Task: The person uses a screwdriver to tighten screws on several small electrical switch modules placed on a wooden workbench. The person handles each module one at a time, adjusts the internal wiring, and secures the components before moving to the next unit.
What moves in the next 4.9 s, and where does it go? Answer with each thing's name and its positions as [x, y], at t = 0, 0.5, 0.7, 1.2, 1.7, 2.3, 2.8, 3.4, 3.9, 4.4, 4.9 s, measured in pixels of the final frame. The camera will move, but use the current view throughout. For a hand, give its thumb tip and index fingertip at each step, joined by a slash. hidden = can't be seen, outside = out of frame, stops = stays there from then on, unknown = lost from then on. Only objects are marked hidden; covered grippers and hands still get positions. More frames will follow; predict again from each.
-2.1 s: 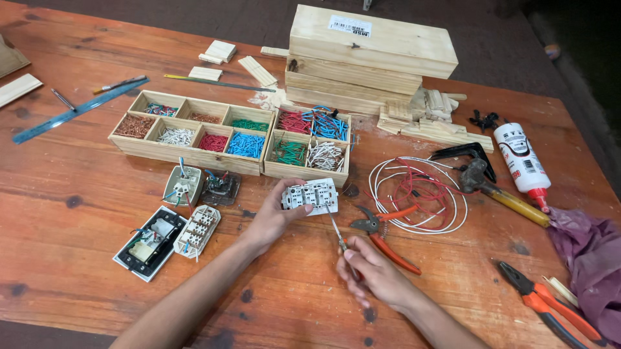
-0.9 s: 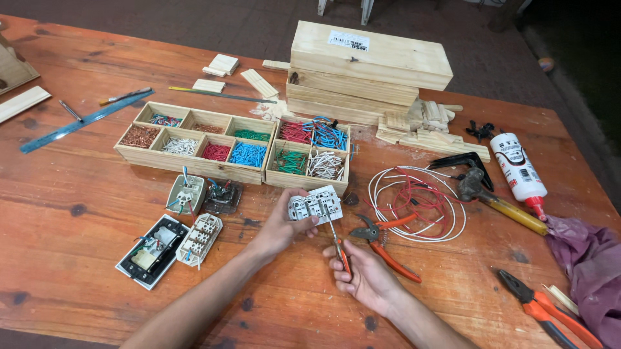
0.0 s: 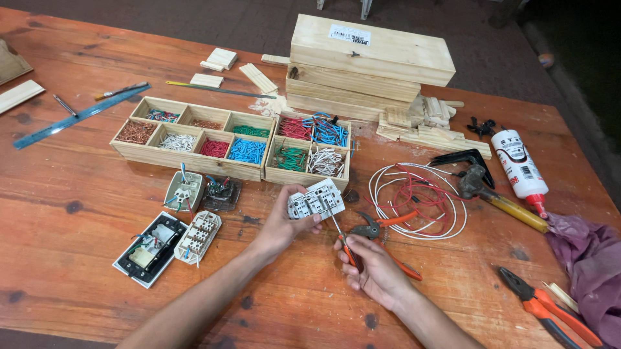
left hand: [319, 219]/[306, 196] [319, 220]/[306, 196] [320, 220]/[310, 194] [320, 221]/[312, 194] [320, 220]/[315, 191] [320, 219]/[313, 191] [319, 223]/[315, 190] [322, 223]/[317, 192] stops
right hand: [346, 240]/[335, 246] [349, 236]/[335, 249] [342, 245]/[343, 247] [345, 243]/[343, 247] [342, 244]/[342, 244] [339, 246]/[346, 246] [335, 252]/[329, 259] [339, 242]/[330, 253] [336, 244]/[341, 250] [341, 243]/[333, 252] [344, 239]/[329, 253]

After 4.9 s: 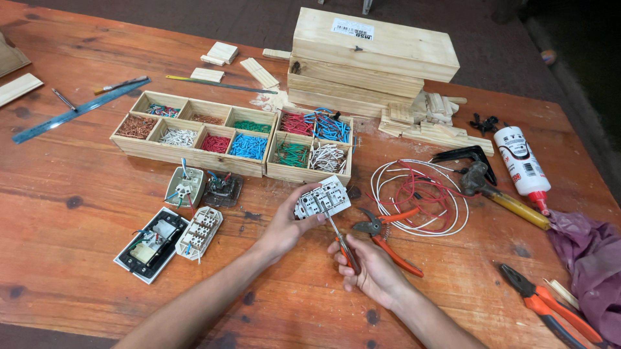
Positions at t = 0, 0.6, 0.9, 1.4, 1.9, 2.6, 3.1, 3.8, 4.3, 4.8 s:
orange-handled screwdriver: [341, 239] [342, 239] [340, 240] [342, 239] [341, 239] [342, 235] [342, 238] [353, 236] [348, 239] [344, 239]
left hand: [326, 219]/[322, 188] [327, 220]/[321, 189] [327, 221]/[322, 189] [327, 219]/[322, 188] [326, 219]/[320, 188] [326, 217]/[321, 186] [327, 219]/[322, 187] [320, 210]/[312, 175] [319, 212]/[319, 179] [319, 213]/[319, 181]
right hand: [345, 235]/[330, 249] [341, 240]/[341, 252] [335, 243]/[348, 252] [343, 242]/[342, 249] [347, 238]/[334, 247] [339, 243]/[343, 244] [337, 244]/[345, 246] [355, 235]/[348, 252] [351, 237]/[341, 252] [351, 233]/[336, 247]

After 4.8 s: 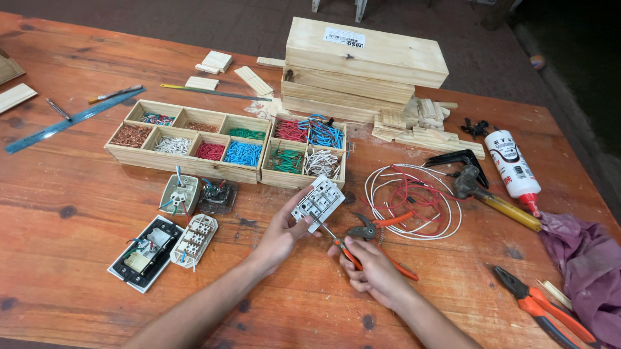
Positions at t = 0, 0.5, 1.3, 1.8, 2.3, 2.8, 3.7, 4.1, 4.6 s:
white switch module: [318, 203] [318, 200] [317, 201] [317, 201] [320, 203] [319, 204] [319, 221] [316, 219] [317, 216]
left hand: [314, 218]/[313, 187] [314, 217]/[312, 185] [314, 217]/[311, 186] [313, 216]/[310, 185] [315, 219]/[313, 188] [315, 220]/[313, 187] [323, 225]/[321, 210] [323, 224]/[321, 204] [324, 223]/[322, 203]
right hand: [346, 237]/[331, 252] [342, 239]/[341, 244] [340, 240]/[340, 242] [342, 239]/[340, 247] [349, 239]/[335, 250] [343, 249]/[347, 246] [339, 233]/[341, 213] [328, 211]/[326, 208] [338, 189]/[337, 186]

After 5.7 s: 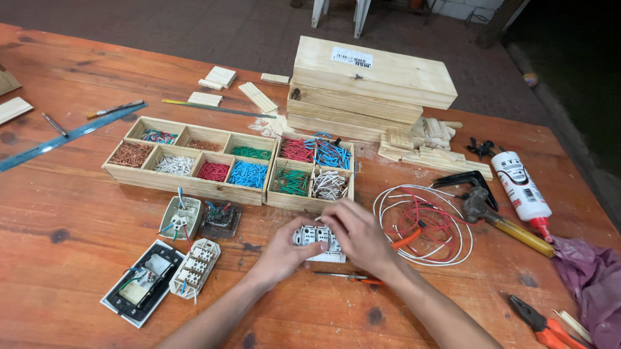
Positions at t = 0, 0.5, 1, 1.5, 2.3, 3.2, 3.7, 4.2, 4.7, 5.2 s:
white switch module: [320, 242] [322, 239] [320, 239] [309, 252] [256, 237] [254, 243] stops
orange-handled screwdriver: [356, 277] [356, 277] [356, 277] [356, 277] [356, 277] hidden hidden [359, 280] [387, 258] [376, 272]
dark translucent switch module: [220, 219] [220, 219] [220, 219] [220, 219] [220, 219] [226, 209] [291, 261] [311, 272] [317, 271] [317, 273]
short white wire piece: [319, 218] [329, 195] hidden hidden hidden hidden hidden hidden hidden hidden
short red wire piece: hidden hidden hidden hidden hidden hidden [310, 253] [320, 264] [324, 262] [325, 268]
left hand: [326, 246]/[322, 227] [327, 244]/[324, 220] [324, 245]/[315, 214] [306, 242]/[298, 227] [248, 290]/[246, 263] [207, 257]/[216, 257] [287, 286]/[277, 233] [321, 284]/[320, 259] [324, 281]/[317, 258] [324, 281]/[322, 264]
right hand: [324, 219]/[319, 218] [334, 194]/[331, 191] [340, 238]/[334, 224] [314, 275]/[324, 230] [253, 256]/[263, 213] [227, 224]/[234, 204] [301, 275]/[302, 248] [357, 286]/[356, 268] [392, 265]/[388, 253] [389, 270]/[374, 267]

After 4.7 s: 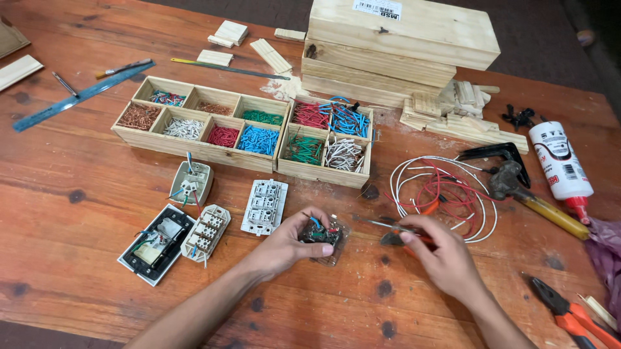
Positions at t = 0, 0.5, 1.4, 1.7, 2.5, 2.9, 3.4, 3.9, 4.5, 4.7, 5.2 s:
orange-handled screwdriver: [400, 229] [387, 243] [381, 247] [382, 248] [379, 245] stops
left hand: [332, 250]/[325, 226] [331, 249]/[330, 232] stops
right hand: [404, 236]/[401, 224] [400, 241]/[385, 238] [394, 245]/[381, 246] [386, 255]/[381, 236] [383, 250]/[381, 239] stops

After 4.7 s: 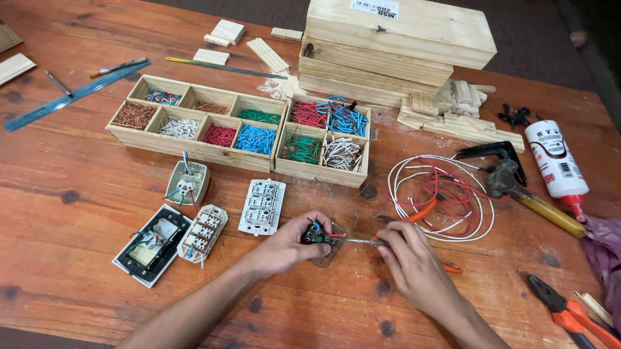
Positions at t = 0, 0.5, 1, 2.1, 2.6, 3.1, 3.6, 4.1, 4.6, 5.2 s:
orange-handled screwdriver: [376, 242] [377, 242] [378, 241] [364, 255] [364, 255] [364, 255] [366, 256] [395, 254] [397, 250] [391, 233]
dark translucent switch module: [321, 239] [321, 239] [321, 239] [321, 232] [322, 229] [321, 228] [325, 228] [332, 217] [328, 230] [352, 234]
short red wire piece: [337, 236] [337, 235] [337, 236] [344, 224] hidden hidden hidden hidden hidden hidden
left hand: [331, 249]/[329, 235] [330, 248]/[329, 234] [330, 248]/[328, 234] [336, 241]/[331, 226] [336, 236]/[329, 223] [332, 233]/[326, 219] [334, 239]/[332, 215] [330, 237]/[337, 205] [330, 240]/[331, 219] [337, 238]/[348, 220]
right hand: [382, 249]/[378, 237] [379, 249]/[379, 237] [380, 248]/[378, 236] [336, 228]/[338, 225] [327, 149]/[327, 144] [319, 131]/[321, 120] [373, 250]/[374, 237] [408, 263]/[406, 251] [417, 257]/[407, 245] [405, 242]/[374, 243]

